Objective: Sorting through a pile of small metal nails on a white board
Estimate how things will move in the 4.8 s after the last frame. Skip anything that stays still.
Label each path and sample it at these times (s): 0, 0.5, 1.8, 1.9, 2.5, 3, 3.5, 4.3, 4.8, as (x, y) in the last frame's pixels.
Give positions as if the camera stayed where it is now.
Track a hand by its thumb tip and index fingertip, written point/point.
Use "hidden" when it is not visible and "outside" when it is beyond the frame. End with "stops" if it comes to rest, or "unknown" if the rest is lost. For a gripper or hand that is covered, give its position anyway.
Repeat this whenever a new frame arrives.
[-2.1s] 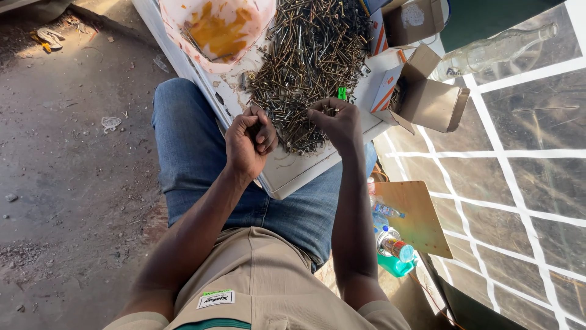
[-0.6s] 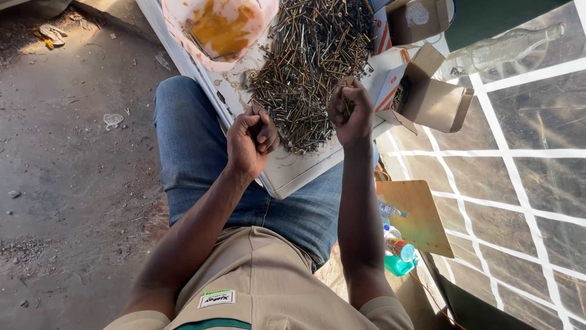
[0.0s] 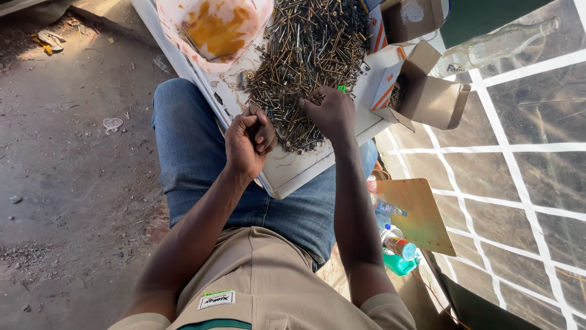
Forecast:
handful of nails: (254, 132) (254, 132) (254, 132) (253, 131) (255, 132) (255, 132) (261, 119) (264, 120) (255, 109)
small bunch of nails: (344, 100) (339, 98) (292, 92) (292, 91) (295, 89) (299, 86) (270, 116) hidden hidden
left hand: (257, 119)/(262, 120) (258, 120)/(262, 120) (256, 120)/(261, 120) (255, 120)/(261, 120) (257, 119)/(262, 119) (250, 112)/(263, 114) (240, 104)/(264, 99) (245, 103)/(268, 93) (244, 74)/(263, 90)
right hand: (302, 103)/(307, 102) (324, 94)/(325, 93) (284, 94)/(284, 92) (297, 86)/(296, 85) (277, 87)/(279, 81) (281, 87)/(282, 86) (255, 121)/(259, 112) (269, 140)/(262, 102) (321, 116)/(322, 117)

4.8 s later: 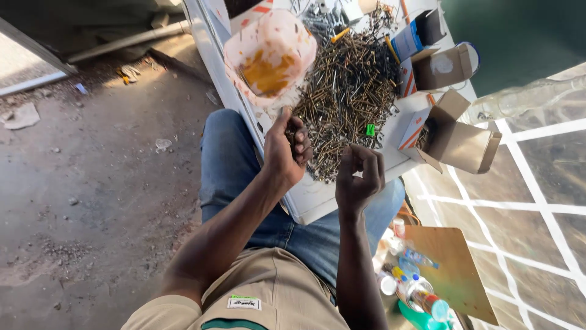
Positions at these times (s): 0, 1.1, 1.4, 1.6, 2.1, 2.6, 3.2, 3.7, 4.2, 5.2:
pile of metal nails: (344, 99) (344, 99) (344, 99) (344, 99) (344, 99) (344, 99) (341, 96) (358, 96) (354, 95) (358, 99)
left hand: (287, 108)/(301, 122) outside outside outside outside (367, 178)/(375, 160) (369, 126)/(379, 125) (367, 103)/(378, 100) (336, 107)/(349, 103) (346, 101)/(340, 83)
right hand: (350, 148)/(350, 148) (345, 150)/(344, 154) (348, 154)/(347, 159) (346, 154)/(346, 157) (359, 155)/(354, 159) (421, 197)/(403, 172) (402, 194)/(392, 184) (356, 161)/(388, 151) (356, 139)/(376, 125) (391, 154)/(385, 143)

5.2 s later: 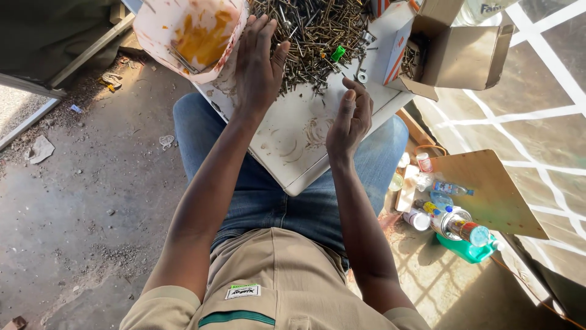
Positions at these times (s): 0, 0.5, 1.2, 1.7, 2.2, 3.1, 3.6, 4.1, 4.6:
pile of metal nails: (309, 35) (304, 34) (308, 43) (310, 45) (297, 38) stops
few dark nails: hidden hidden hidden hidden hidden (284, 124) (251, 120) stops
left hand: (286, 44)/(275, 23) (268, 35)/(275, 21) (267, 34)/(275, 21) (271, 38)/(278, 22) (267, 124)/(253, 114) (275, 111)/(296, 110) (242, 97)/(258, 115) (247, 99)/(263, 113) (247, 101)/(263, 115)
right hand: (351, 95)/(345, 83) (299, 103)/(299, 91) (298, 103)/(297, 102) (321, 95)/(319, 82) (342, 95)/(339, 87) (310, 111)/(314, 108) (310, 80)/(315, 64) (316, 81)/(316, 79) (315, 83)/(314, 79)

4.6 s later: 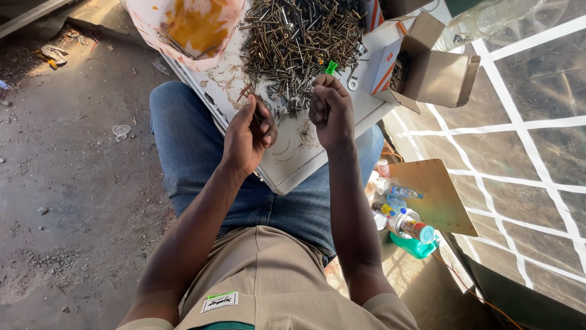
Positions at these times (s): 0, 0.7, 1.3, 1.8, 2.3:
right hand: (319, 88)/(318, 84) (332, 72)/(327, 76) (310, 75)/(310, 67) (309, 92)/(310, 88) (338, 100)/(335, 95)

